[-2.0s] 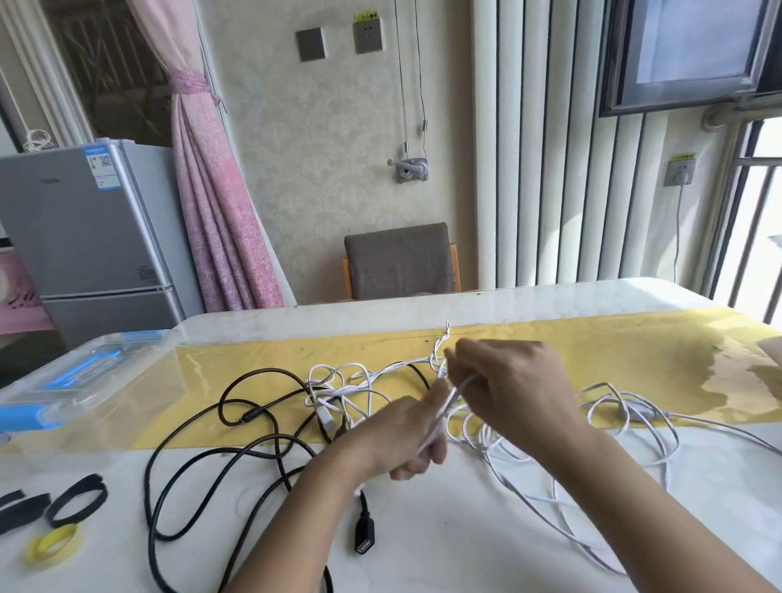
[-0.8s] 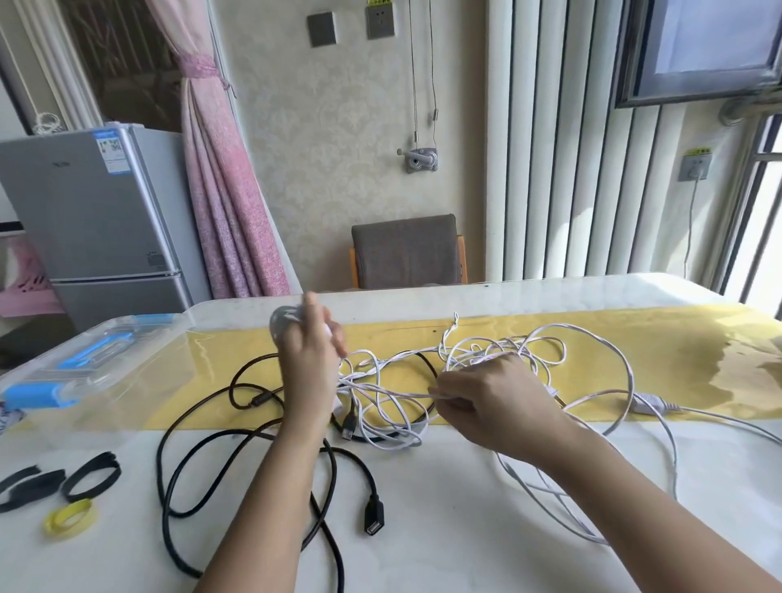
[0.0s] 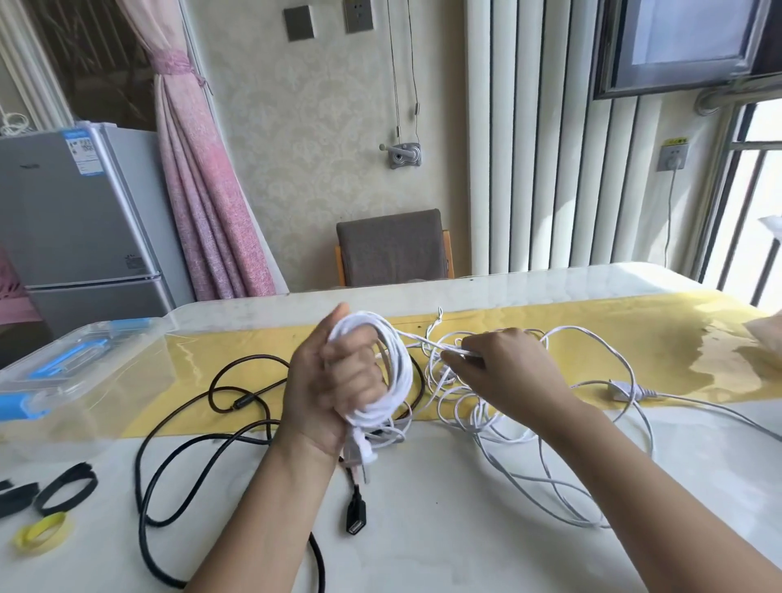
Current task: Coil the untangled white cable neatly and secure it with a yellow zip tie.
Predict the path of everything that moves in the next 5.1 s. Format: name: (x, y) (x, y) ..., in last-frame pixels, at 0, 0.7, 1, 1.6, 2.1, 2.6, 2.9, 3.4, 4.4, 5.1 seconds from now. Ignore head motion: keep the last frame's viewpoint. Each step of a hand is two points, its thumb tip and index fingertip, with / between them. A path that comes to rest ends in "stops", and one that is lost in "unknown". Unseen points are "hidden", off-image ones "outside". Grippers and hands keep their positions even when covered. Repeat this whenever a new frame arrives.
white extension cable: (373, 367) (320, 329) (387, 354) (398, 402) (301, 358) (383, 401) (393, 421) (346, 368) (358, 349) (376, 382)
left hand: (370, 308)/(355, 343) (351, 301)/(369, 336) (432, 345)/(410, 406) (413, 345)/(384, 402) (267, 306)/(281, 311) (408, 351)/(407, 411) (429, 360)/(407, 445) (332, 306)/(319, 343) (407, 350)/(393, 393) (383, 316)/(360, 357)
right hand: (445, 353)/(493, 370) (419, 408)/(465, 410) (452, 362)/(471, 369) (506, 295)/(535, 328) (455, 408)/(429, 418) (443, 385)/(436, 390) (445, 375)/(448, 375) (445, 351)/(432, 364) (421, 411)/(422, 408) (487, 312)/(483, 301)

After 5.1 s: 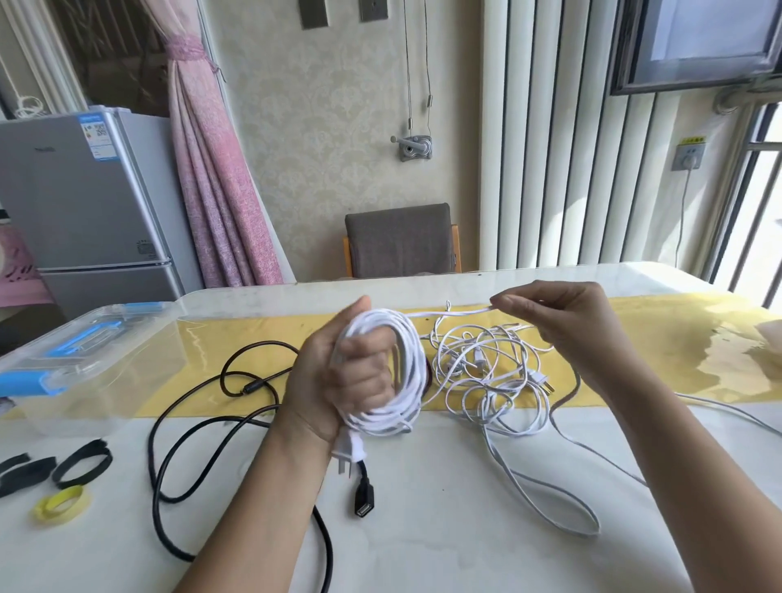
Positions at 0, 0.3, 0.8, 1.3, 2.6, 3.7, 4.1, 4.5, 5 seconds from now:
white extension cable: (389, 369) (352, 346) (348, 324) (437, 424) (419, 389) (337, 357) (330, 338) (382, 379) (399, 399)
left hand: (398, 304)/(375, 344) (319, 285)/(336, 299) (404, 322)/(373, 366) (481, 385)/(457, 439) (434, 328)/(444, 405) (296, 309)/(306, 323) (301, 281)/(337, 318) (386, 308)/(398, 367) (425, 335)/(426, 398)
right hand: (500, 304)/(495, 293) (445, 359)/(450, 371) (427, 404)/(429, 404) (501, 302)/(494, 312) (451, 373)/(449, 377) (403, 394)/(418, 404) (394, 416)/(412, 426) (416, 413)/(410, 410) (431, 368)/(431, 364)

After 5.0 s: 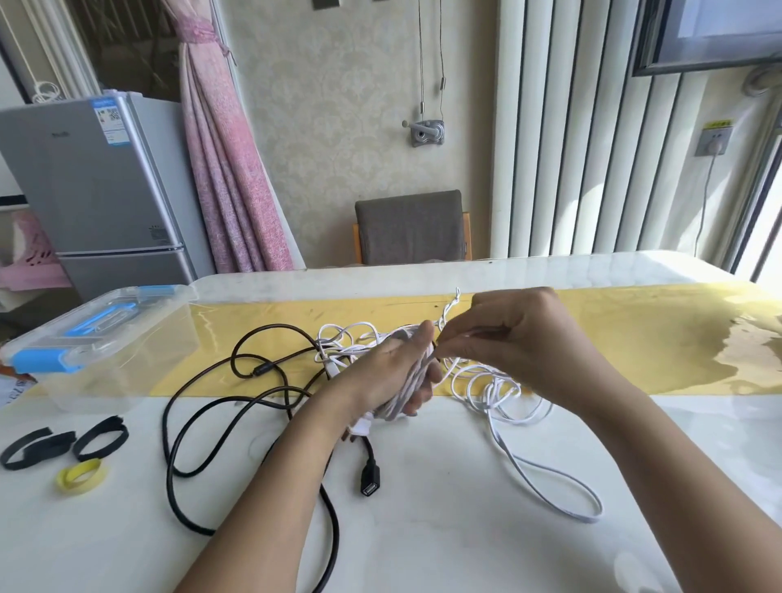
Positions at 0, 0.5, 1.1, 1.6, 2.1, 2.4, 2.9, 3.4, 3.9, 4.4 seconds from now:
white extension cable: (406, 381) (401, 362) (391, 364) (378, 368) (213, 356) (18, 394) outside (44, 416) (291, 330) (343, 318)
yellow cable tie: (82, 477) (82, 477) (82, 477) (82, 477) (82, 477) (82, 477) (110, 447) (151, 402) (332, 334) (379, 317)
left hand: (433, 319)/(433, 382) (419, 308)/(394, 351) (411, 337)/(379, 354) (391, 343)/(377, 373) (174, 352)/(205, 363) outside/(11, 367) outside (5, 373)/(47, 386) (310, 302)/(311, 306) (348, 298)/(348, 301)
right hand: (438, 351)/(438, 347) (435, 333)/(431, 353) (416, 317)/(397, 353) (386, 320)/(377, 376) (228, 332)/(216, 355) (123, 372)/(121, 401) (101, 477)/(106, 471) (164, 398)/(173, 412) (320, 349)/(342, 346) (363, 331)/(380, 322)

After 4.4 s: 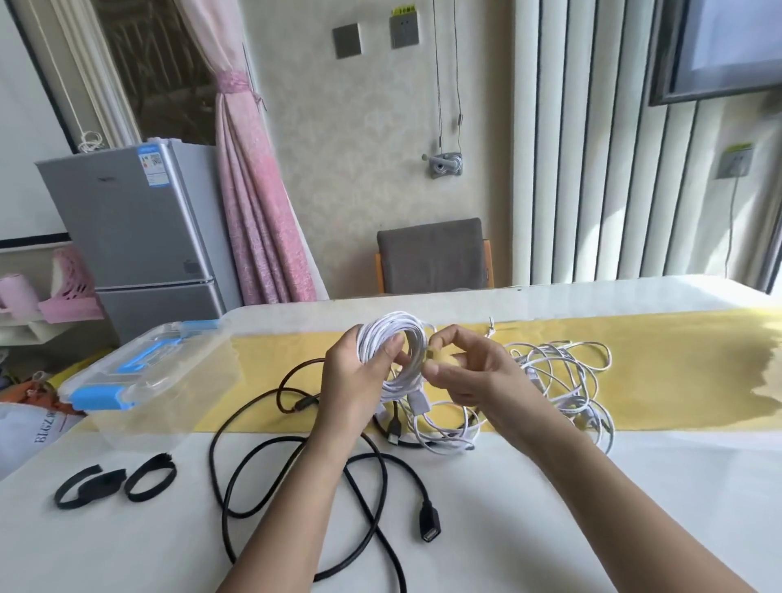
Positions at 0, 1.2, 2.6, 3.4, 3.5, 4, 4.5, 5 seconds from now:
white extension cable: (393, 355) (372, 373) (399, 317) (412, 368) (402, 395) (403, 416) (400, 423) (454, 372)
yellow cable tie: (437, 356) (436, 359) hidden hidden hidden (432, 373) (428, 355) (481, 316)
left hand: (397, 335)/(398, 338) (408, 356)/(394, 364) (374, 282)/(398, 276) (409, 352)/(423, 351) (409, 378)/(423, 381) (422, 441)/(407, 375) (413, 405)/(413, 374) (465, 343)/(463, 342)
right hand: (422, 370)/(438, 361) (418, 363)/(410, 391) (398, 373)/(399, 372) (409, 380)/(439, 356) (396, 414)/(428, 378) (412, 422)/(406, 372) (403, 408)/(389, 337) (445, 358)/(464, 302)

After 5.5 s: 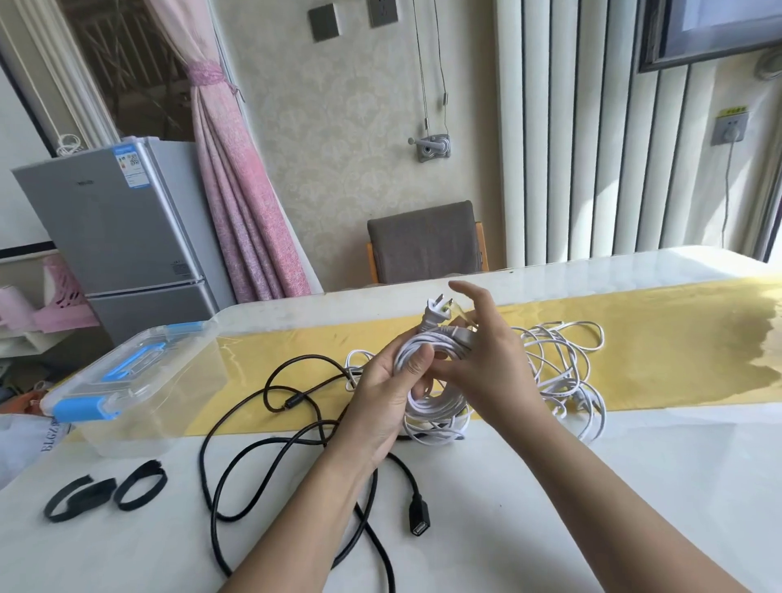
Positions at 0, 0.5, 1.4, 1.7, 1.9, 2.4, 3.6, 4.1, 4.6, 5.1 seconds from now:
white extension cable: (433, 373) (424, 378) (413, 378) (407, 381) (399, 383) (379, 366) (387, 369) (392, 370) (398, 373) (415, 378)
yellow cable tie: (459, 313) (440, 311) (441, 317) (434, 342) (463, 306) (397, 342) (390, 367) (391, 374) (414, 362) (418, 376)
left hand: (434, 344)/(444, 335) (431, 359)/(432, 337) (422, 353)/(420, 353) (424, 357)/(422, 348) (413, 359)/(414, 354) (387, 335)/(388, 340) (393, 332)/(399, 345) (397, 336)/(404, 338) (414, 342)/(419, 340) (431, 348)/(435, 363)
right hand: (421, 362)/(446, 283) (430, 365)/(425, 298) (456, 313)/(458, 332) (435, 341)/(446, 352) (466, 311)/(475, 333) (408, 352)/(394, 354) (404, 381)/(415, 374) (405, 373)/(400, 380) (410, 381)/(431, 381) (438, 360)/(445, 359)

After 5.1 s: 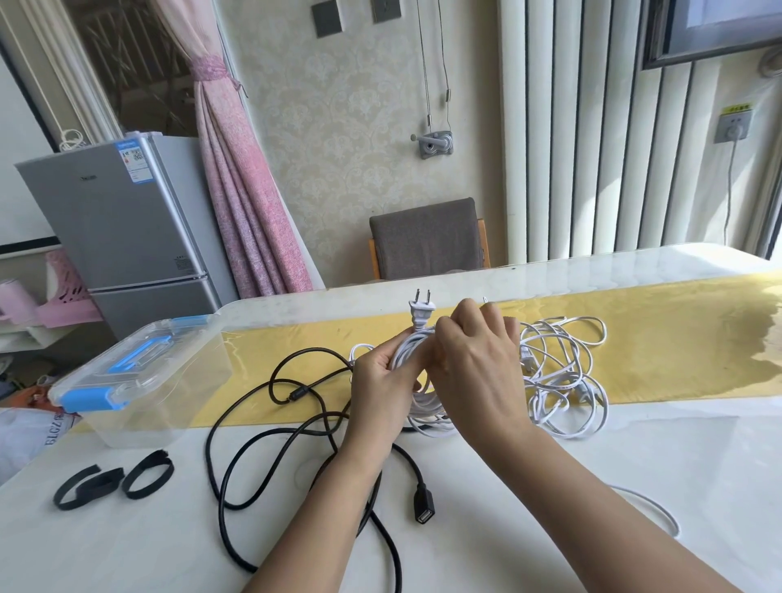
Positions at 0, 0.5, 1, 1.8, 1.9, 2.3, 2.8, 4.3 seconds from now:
white extension cable: (419, 369) (426, 373) (435, 389) (415, 377) (410, 376) (408, 382) (432, 404) (435, 397)
yellow cable tie: (422, 367) (426, 380) (450, 393) (424, 366) (424, 366) (428, 369) (447, 371) (454, 372)
left hand: (435, 340)/(439, 354) (444, 338)/(450, 349) (446, 362)/(449, 362) (426, 347)/(431, 349) (424, 344)/(429, 346) (425, 350)/(430, 355) (442, 370)/(445, 389) (449, 372)/(453, 368)
right hand: (442, 352)/(449, 351) (439, 354)/(446, 331) (434, 335)/(428, 344) (438, 348)/(435, 338) (430, 380)/(425, 361) (424, 379)/(417, 368) (458, 356)/(458, 340) (445, 352)/(450, 349)

